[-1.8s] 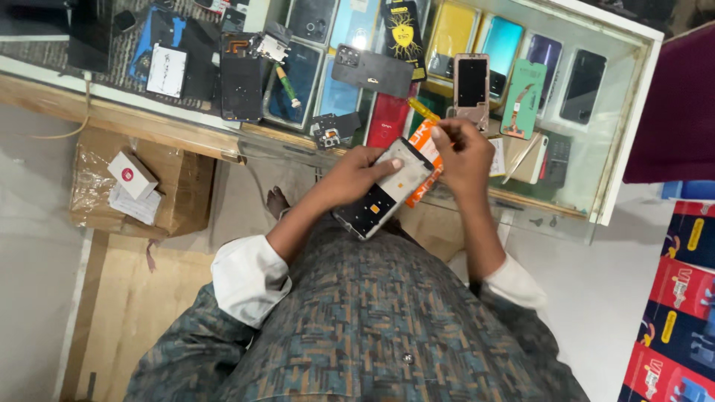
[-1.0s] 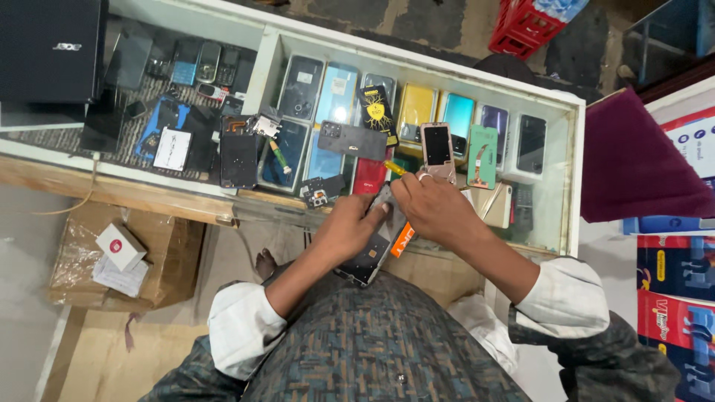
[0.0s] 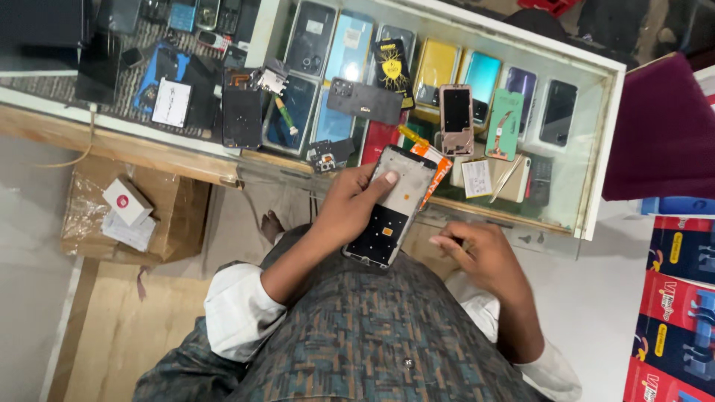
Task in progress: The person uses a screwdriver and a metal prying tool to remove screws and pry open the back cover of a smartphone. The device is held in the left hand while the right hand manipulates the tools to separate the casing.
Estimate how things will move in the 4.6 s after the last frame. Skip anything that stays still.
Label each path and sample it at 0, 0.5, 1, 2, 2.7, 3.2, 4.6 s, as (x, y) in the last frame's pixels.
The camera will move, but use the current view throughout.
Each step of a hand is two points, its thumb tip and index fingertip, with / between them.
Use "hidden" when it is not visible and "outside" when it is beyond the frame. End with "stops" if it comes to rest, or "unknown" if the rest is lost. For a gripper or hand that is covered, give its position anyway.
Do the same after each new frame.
smartphone chassis with silver and black plate: (390, 207) (396, 226) (386, 240) (390, 222) (409, 226) (399, 229) (400, 220)
left hand: (393, 176)/(398, 190) (401, 195)/(405, 205) (389, 207)/(385, 216) (387, 189)/(393, 196) (409, 194)/(423, 195) (400, 208)/(399, 201) (405, 227)/(390, 224)
right hand: (438, 244)/(446, 248) (436, 192)/(442, 168) (414, 193)/(427, 191) (449, 217)/(454, 225) (463, 205)/(462, 191) (432, 182)/(442, 180) (422, 180)/(437, 172)

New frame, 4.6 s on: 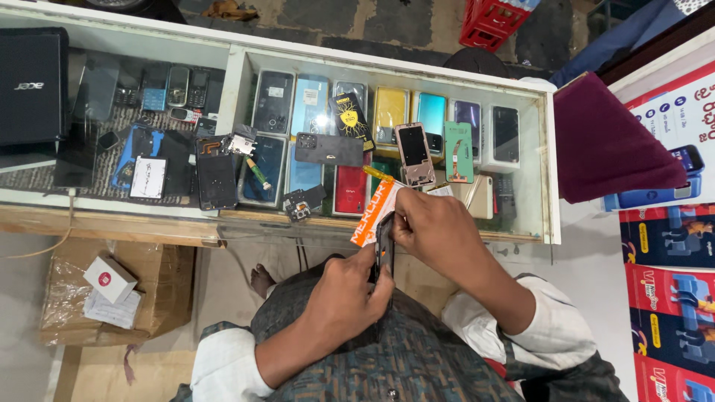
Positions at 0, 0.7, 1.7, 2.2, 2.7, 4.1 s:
smartphone chassis with silver and black plate: (382, 262) (379, 267) (352, 294) (361, 301) (362, 306) (371, 305)
long metal tweezers (prying tool): (473, 195) (473, 195) (493, 206) (572, 223) (483, 253) (467, 267)
left hand: (387, 269)/(373, 269) (371, 250)/(379, 245) (295, 238)/(377, 240) (316, 234)/(391, 258) (316, 239)/(392, 263) (333, 236)/(402, 260)
right hand: (397, 221)/(408, 212) (438, 250)/(446, 256) (492, 190)/(493, 192) (548, 237)/(551, 210) (462, 255)/(458, 239) (425, 248)/(428, 245)

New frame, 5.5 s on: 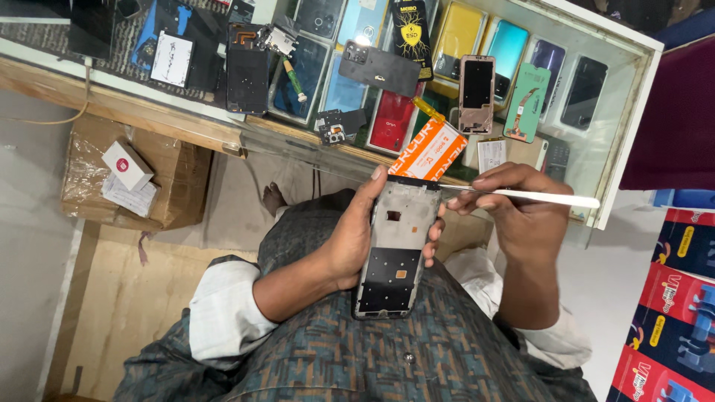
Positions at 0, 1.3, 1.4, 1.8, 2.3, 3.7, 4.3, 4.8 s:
smartphone chassis with silver and black plate: (398, 248) (396, 246) (396, 247) (383, 236) (379, 241) stops
long metal tweezers (prying tool): (520, 195) (512, 173) (508, 172) (502, 183) (493, 194) (486, 210) (479, 203) (473, 199)
left hand: (377, 165)/(441, 211) (381, 163)/(441, 211) (380, 163)/(440, 210) (379, 153)/(430, 201) (382, 162)/(424, 211) (377, 160)/(427, 210) stops
right hand: (484, 194)/(480, 182) (487, 169)/(470, 176) (506, 165)/(471, 174) (524, 181)/(485, 174) (495, 194)/(508, 186) (459, 212)/(467, 190) (467, 199)/(476, 194) (464, 200)/(467, 189)

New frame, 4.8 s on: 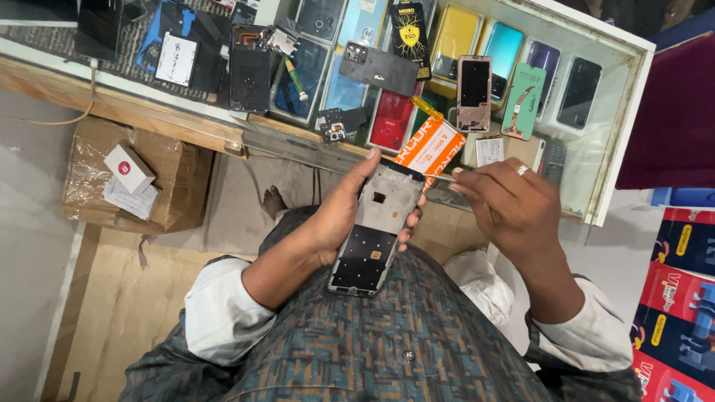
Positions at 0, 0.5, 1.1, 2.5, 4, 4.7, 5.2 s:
smartphone chassis with silver and black plate: (377, 227) (375, 226) (386, 230) (372, 228) (364, 245) (354, 253) (388, 257)
long metal tweezers (prying tool): (464, 184) (497, 189) (485, 203) (453, 199) (455, 236) (534, 221) (530, 221)
left hand: (373, 148)/(424, 195) (363, 137)/(424, 190) (365, 141)/(434, 192) (356, 146)/(417, 192) (331, 157)/(408, 194) (340, 162)/(405, 220) (367, 167)/(436, 232)
right hand: (455, 186)/(458, 174) (495, 171)/(486, 168) (489, 183)/(501, 177) (451, 190)/(438, 193) (467, 204)/(477, 190) (490, 212)/(473, 209) (478, 199)/(471, 192)

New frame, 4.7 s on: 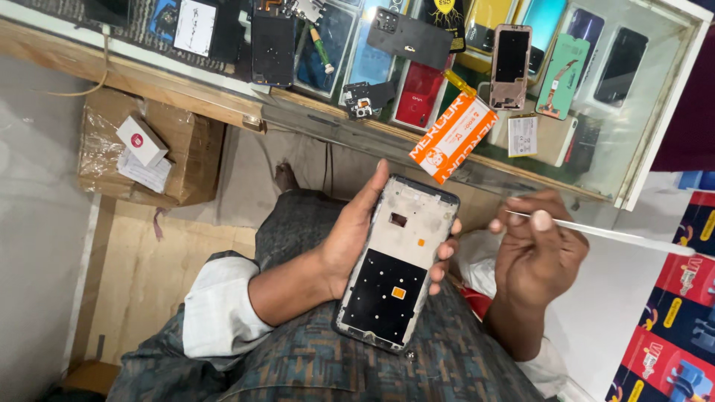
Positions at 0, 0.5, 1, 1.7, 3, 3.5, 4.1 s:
smartphone chassis with silver and black plate: (397, 264) (434, 269) (446, 256) (460, 234) (459, 243) (454, 247) (455, 251)
long metal tweezers (prying tool): (598, 232) (608, 240) (565, 205) (578, 206) (573, 226) (562, 221) (574, 220)
left hand: (380, 159)/(456, 231) (411, 166)/(491, 244) (433, 152)/(508, 227) (458, 136)/(518, 203) (471, 145)/(524, 211) (463, 147)/(519, 213) (465, 150)/(524, 220)
right hand: (546, 218)/(523, 213) (545, 210)/(533, 200) (493, 184)/(510, 177) (508, 169)/(530, 161) (510, 180)/(531, 181) (502, 181)/(520, 172) (506, 178)/(522, 175)

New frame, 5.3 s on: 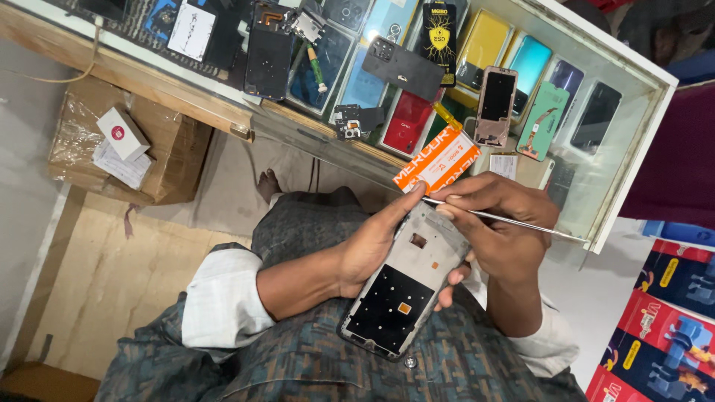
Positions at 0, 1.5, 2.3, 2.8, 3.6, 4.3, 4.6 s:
smartphone chassis with silver and black plate: (406, 278) (398, 303) (397, 309) (395, 312) (400, 315) (404, 307) (408, 292)
long metal tweezers (prying tool): (507, 220) (503, 285) (499, 299) (497, 310) (499, 265) (539, 237) (557, 237)
left hand: (417, 181)/(467, 253) (409, 206)/(459, 274) (413, 211)/(458, 281) (411, 215)/(456, 282) (415, 216)/(464, 293) (419, 206)/(469, 294) (411, 188)/(474, 273)
right hand: (445, 206)/(457, 203) (435, 248)/(455, 242) (429, 280)/(450, 255) (430, 279)/(451, 254) (443, 247)/(457, 239) (480, 242)/(478, 233) (530, 232)/(518, 220)

